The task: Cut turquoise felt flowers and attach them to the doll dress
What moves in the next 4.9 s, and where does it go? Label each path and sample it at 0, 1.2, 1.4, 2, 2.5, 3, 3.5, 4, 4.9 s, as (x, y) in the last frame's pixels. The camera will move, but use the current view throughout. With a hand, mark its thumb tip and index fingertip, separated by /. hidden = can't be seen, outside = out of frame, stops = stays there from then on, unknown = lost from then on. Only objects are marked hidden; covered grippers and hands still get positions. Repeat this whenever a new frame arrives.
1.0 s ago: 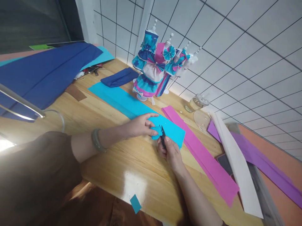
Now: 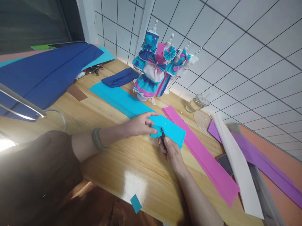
black and yellow thread snips: (163, 137) (161, 137) (161, 137) (161, 137) (161, 137) (160, 137) (160, 137) (159, 138) (157, 141)
left hand: (158, 132)/(160, 116) (158, 131)/(159, 114) (158, 131)/(159, 114) (158, 130)/(159, 113) (158, 129)/(159, 110) (158, 128)/(159, 109) (156, 127)/(161, 109) (155, 128)/(163, 112) (154, 131)/(163, 119)
right hand: (165, 138)/(158, 144) (164, 139)/(158, 146) (164, 139)/(158, 146) (164, 139)/(159, 148) (163, 139)/(162, 150) (162, 139)/(161, 149) (162, 140)/(162, 151) (161, 141)/(161, 150) (159, 143)/(160, 152)

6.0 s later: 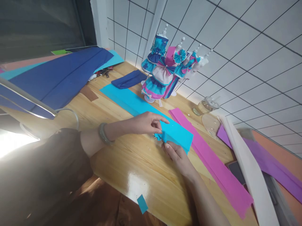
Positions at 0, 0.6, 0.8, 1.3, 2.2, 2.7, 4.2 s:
left hand: (162, 133)/(170, 125) (162, 135)/(169, 127) (162, 135)/(169, 127) (162, 134)/(168, 126) (165, 133)/(171, 118) (166, 129)/(170, 114) (165, 139)/(170, 124)
right hand: (166, 145)/(168, 156) (165, 146)/(167, 156) (165, 146)/(167, 156) (165, 145)/(166, 155) (168, 144)/(163, 151) (171, 142)/(168, 151) (170, 143)/(165, 151)

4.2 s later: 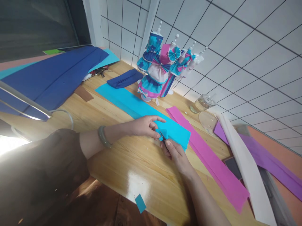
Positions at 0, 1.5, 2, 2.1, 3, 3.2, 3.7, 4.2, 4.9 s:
right hand: (167, 141)/(162, 149) (166, 141)/(162, 149) (168, 140)/(168, 152) (167, 140)/(165, 150) (167, 140)/(161, 148) (168, 139)/(163, 149) (168, 139)/(162, 148) (167, 139)/(169, 152) (168, 139)/(168, 153)

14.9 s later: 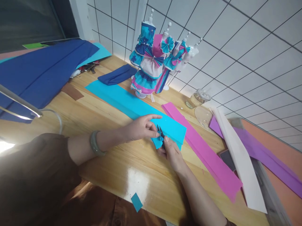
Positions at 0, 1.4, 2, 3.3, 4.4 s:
black and yellow thread snips: (162, 136) (160, 137) (159, 137) (168, 133) (166, 136)
left hand: (161, 135)/(163, 118) (159, 137)/(163, 117) (158, 137)/(163, 118) (159, 137)/(161, 118) (154, 142)/(161, 123)
right hand: (165, 137)/(164, 152) (164, 138)/(164, 151) (162, 138)/(160, 150) (161, 136)/(161, 139) (156, 140)/(159, 145)

